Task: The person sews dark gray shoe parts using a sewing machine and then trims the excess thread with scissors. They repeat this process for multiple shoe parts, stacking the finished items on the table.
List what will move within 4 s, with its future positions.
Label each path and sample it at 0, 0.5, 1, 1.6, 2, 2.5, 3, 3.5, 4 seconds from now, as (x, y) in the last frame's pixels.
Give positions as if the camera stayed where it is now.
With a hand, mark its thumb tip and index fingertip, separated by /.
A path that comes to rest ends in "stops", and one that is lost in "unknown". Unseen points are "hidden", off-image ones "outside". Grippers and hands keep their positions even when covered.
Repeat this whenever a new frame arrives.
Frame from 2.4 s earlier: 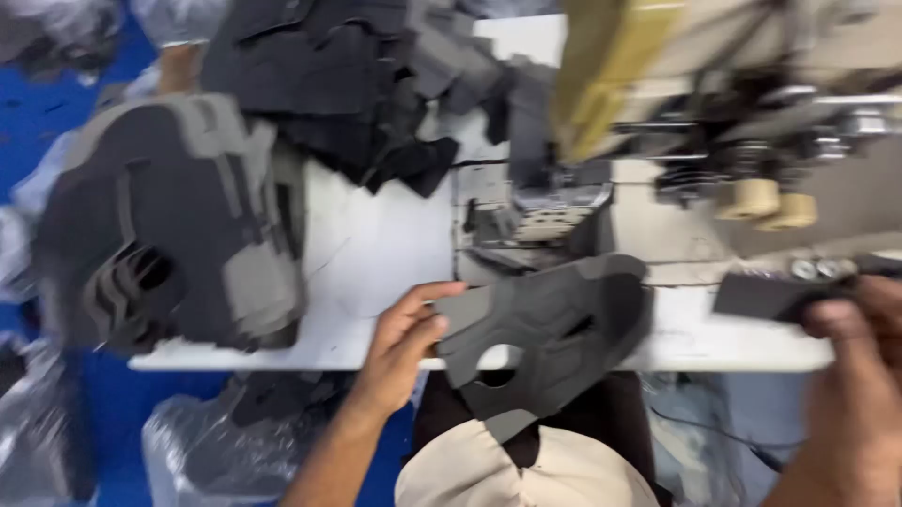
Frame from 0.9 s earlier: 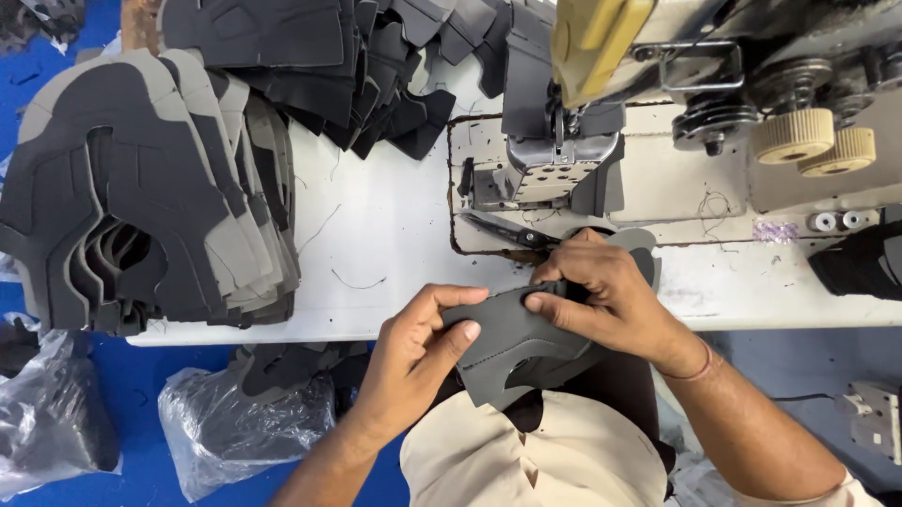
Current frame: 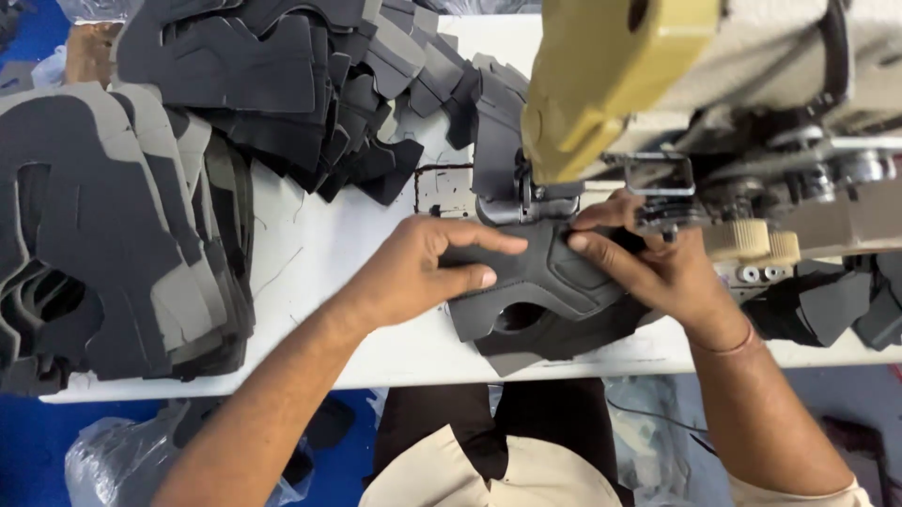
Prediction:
dark gray shoe upper: (550, 293) (553, 279) (532, 266) (533, 241) (532, 226) (517, 197) (508, 160) (493, 119) (499, 95)
small black fabric piece: (476, 253) (476, 230) (472, 217) (469, 206) (492, 240) (498, 221) (494, 200) hidden hidden
left hand: (494, 282)/(522, 249) (494, 258)/(518, 221) (504, 239)/(506, 213) (504, 227)/(502, 203) (518, 245)/(510, 222) (516, 221)/(493, 181) (512, 225)/(496, 140) (515, 189)/(494, 109) (415, 181)/(388, 122)
right hand: (577, 248)/(583, 235) (564, 197)/(579, 147) (557, 286)/(555, 236) (588, 221)/(564, 189) (587, 188)/(579, 179) (589, 210)/(591, 198) (560, 231)/(559, 197) (561, 196)/(554, 196) (546, 331)/(545, 295)

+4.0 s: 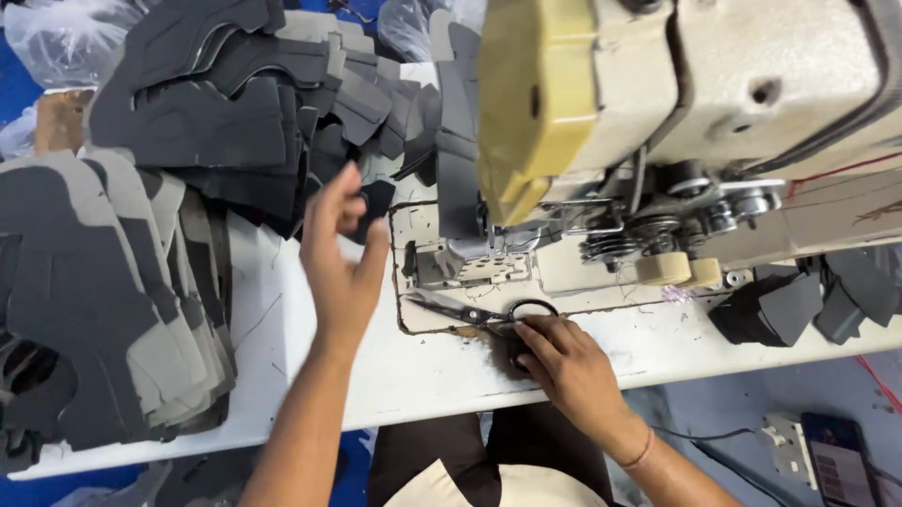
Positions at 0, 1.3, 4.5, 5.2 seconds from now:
black metal scissors: (486, 318) (448, 311) (467, 314) (467, 314)
dark gray shoe upper: (420, 130) (336, 105) hidden hidden
small black fabric piece: hidden hidden (871, 276) (669, 354)
left hand: (383, 225)/(352, 173) (360, 133)/(360, 158) unknown
right hand: (522, 358)/(518, 323) (434, 346)/(447, 337) outside (701, 356)/(716, 332)

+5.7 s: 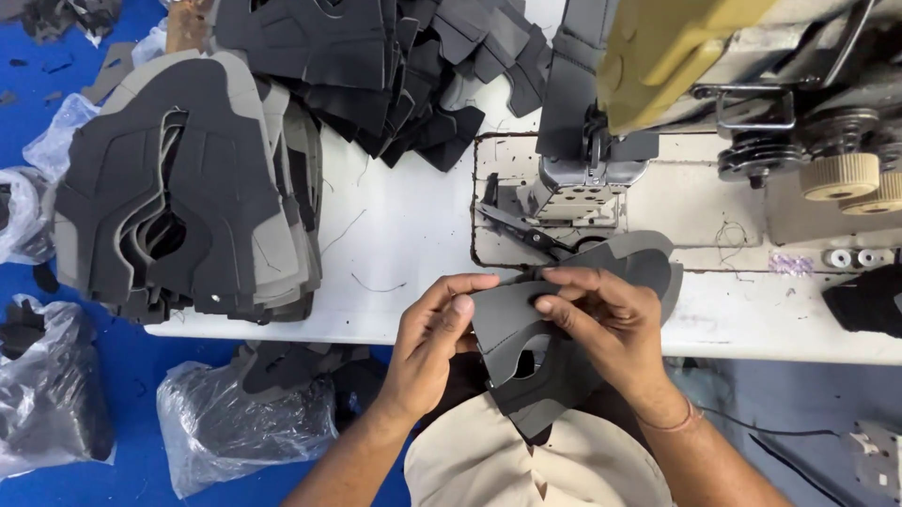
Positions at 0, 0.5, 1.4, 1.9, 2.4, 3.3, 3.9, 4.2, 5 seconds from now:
dark gray shoe upper: (564, 338) (581, 345) (588, 360) (612, 231) (619, 213) (609, 201) (606, 184) (595, 170) (569, 99)
small black fabric piece: (514, 293) (523, 322) (518, 327) (537, 190) (535, 169) (538, 180) (557, 190) (560, 178) hidden
left hand: (464, 301)/(494, 285) (503, 341)/(510, 312) (528, 350)/(554, 324) (557, 213)/(582, 183) (566, 194)/(575, 168) (562, 193)/(565, 167) (579, 191)/(572, 166) (574, 195)/(575, 130) (574, 149)/(568, 75)
right hand: (547, 307)/(548, 277) (565, 322)/(575, 279) (597, 325)/(598, 294) (641, 167)/(652, 146) (638, 162)/(659, 114) (651, 170)/(633, 140) (658, 153)/(654, 143) (619, 215)/(625, 178) (632, 162)/(632, 156)

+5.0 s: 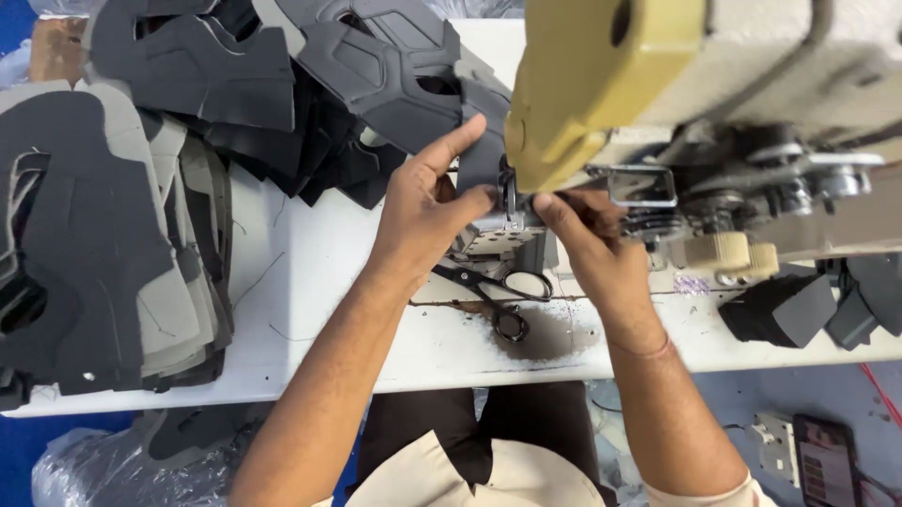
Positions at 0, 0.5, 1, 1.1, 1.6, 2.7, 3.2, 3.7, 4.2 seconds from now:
black metal scissors: (486, 289) (485, 286) (431, 242) (427, 232) (472, 301) (477, 289) stops
dark gray shoe upper: (388, 68) (370, 38) (164, 29) (193, 16) (192, 44) stops
dark gray shoe upper: (63, 232) (63, 232) (63, 232) (63, 232) (63, 232) (369, 320) (496, 357) (480, 383) (480, 396)
small black fabric piece: hidden hidden hidden hidden hidden (839, 289) (784, 300) (415, 338) (418, 373)
left hand: (492, 198)/(481, 125) (369, 83)/(330, 20) (358, 126)/(320, 59) (337, 111)/(291, 40) (24, 295)/outside (197, 283)/(201, 255) (383, 309)/(403, 289) (359, 355)/(400, 332) (406, 396)/(417, 359)
right hand: (547, 206)/(547, 199) (524, 326)/(525, 292) (438, 291)/(417, 280) (417, 279)/(413, 282) (504, 322)/(503, 291) (820, 301)/(849, 273) (817, 317)/(828, 318) (453, 352)/(455, 326) (467, 375)/(475, 349)

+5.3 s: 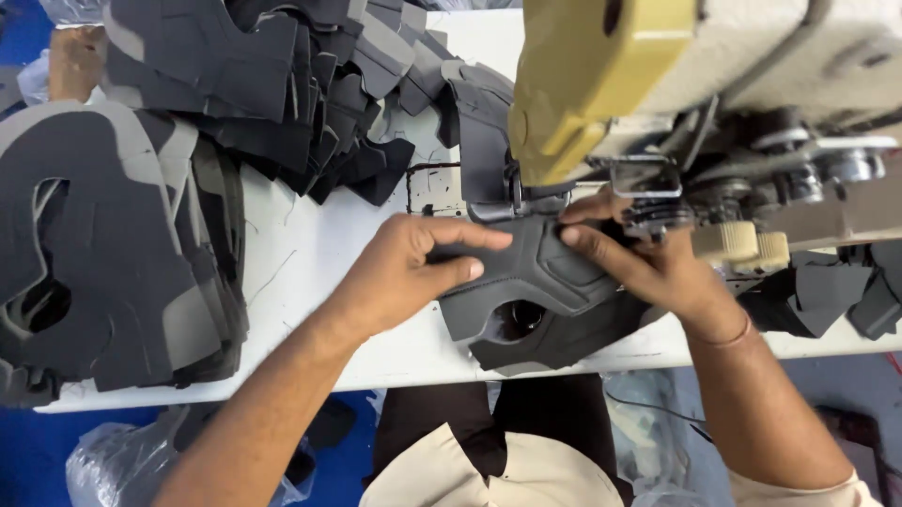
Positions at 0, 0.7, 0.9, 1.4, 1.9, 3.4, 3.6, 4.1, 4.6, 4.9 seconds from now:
black metal scissors: (489, 284) (489, 284) (489, 284) (489, 284) (489, 284) (489, 284) (487, 282) (475, 260) (454, 243) (464, 214)
dark gray shoe upper: (482, 130) (482, 130) (482, 130) (482, 130) (482, 130) (482, 130) (482, 130) (425, 95) (424, 100) (413, 97)
dark gray shoe upper: (543, 293) (543, 257) (530, 253) (526, 239) (532, 227) (495, 120) (468, 118) stops
small black fabric piece: (465, 249) (457, 216) (458, 216) (457, 203) (482, 240) hidden hidden hidden hidden hidden
left hand: (482, 276)/(508, 244) (486, 238)/(497, 210) (487, 235)/(493, 212) (487, 216)/(491, 194) (505, 246)/(500, 216) (475, 195)/(451, 124) (435, 169)/(397, 101) (426, 146)/(424, 122) (425, 151)/(425, 124) (416, 143)/(420, 116)
right hand: (573, 240)/(570, 220) (554, 242)/(566, 182) (553, 278)/(543, 231) (576, 238)/(553, 199) (582, 198)/(581, 183) (570, 247)/(588, 237) (528, 320)/(527, 286) (451, 320)/(467, 302) (419, 281)/(440, 275) (435, 264)/(450, 272)

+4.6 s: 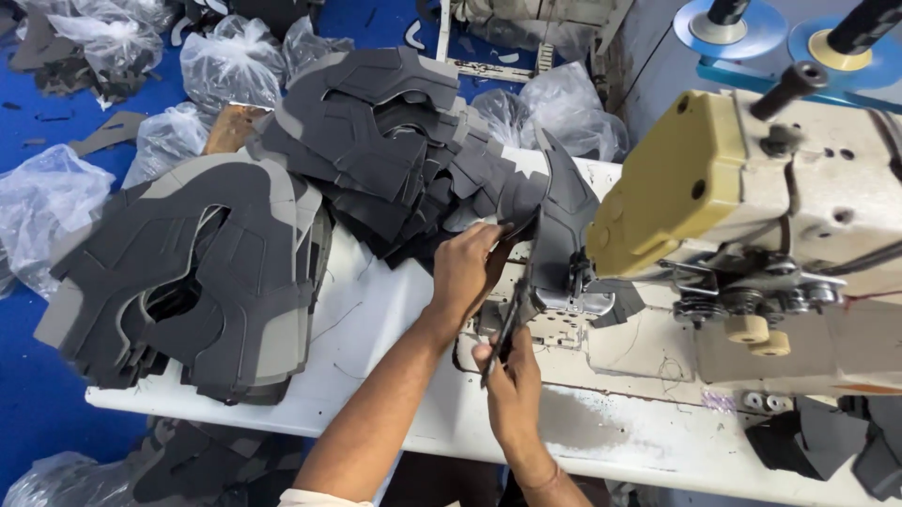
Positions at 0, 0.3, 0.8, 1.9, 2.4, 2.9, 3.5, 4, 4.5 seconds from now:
black metal scissors: (509, 321) (519, 301) (534, 395) (505, 369) stops
dark gray shoe upper: (516, 208) (506, 205) (392, 68) (343, 176) stops
dark gray shoe upper: (194, 268) (194, 268) (194, 268) hidden (471, 451) (508, 440) (508, 454) (509, 464) (512, 462)
small black fabric piece: hidden hidden hidden hidden (852, 429) (717, 427) (464, 400) (472, 425) (469, 420)
left hand: (505, 244)/(510, 225) (498, 237)/(506, 219) (340, 82)/(335, 56) unknown
right hand: (480, 344)/(494, 345) (491, 334)/(500, 346) (544, 448)/(564, 419) (666, 435)/(675, 419) (845, 432)/(877, 413) (713, 436)/(724, 437) (492, 411)/(492, 391) (511, 432)/(519, 414) (513, 426)/(521, 416)

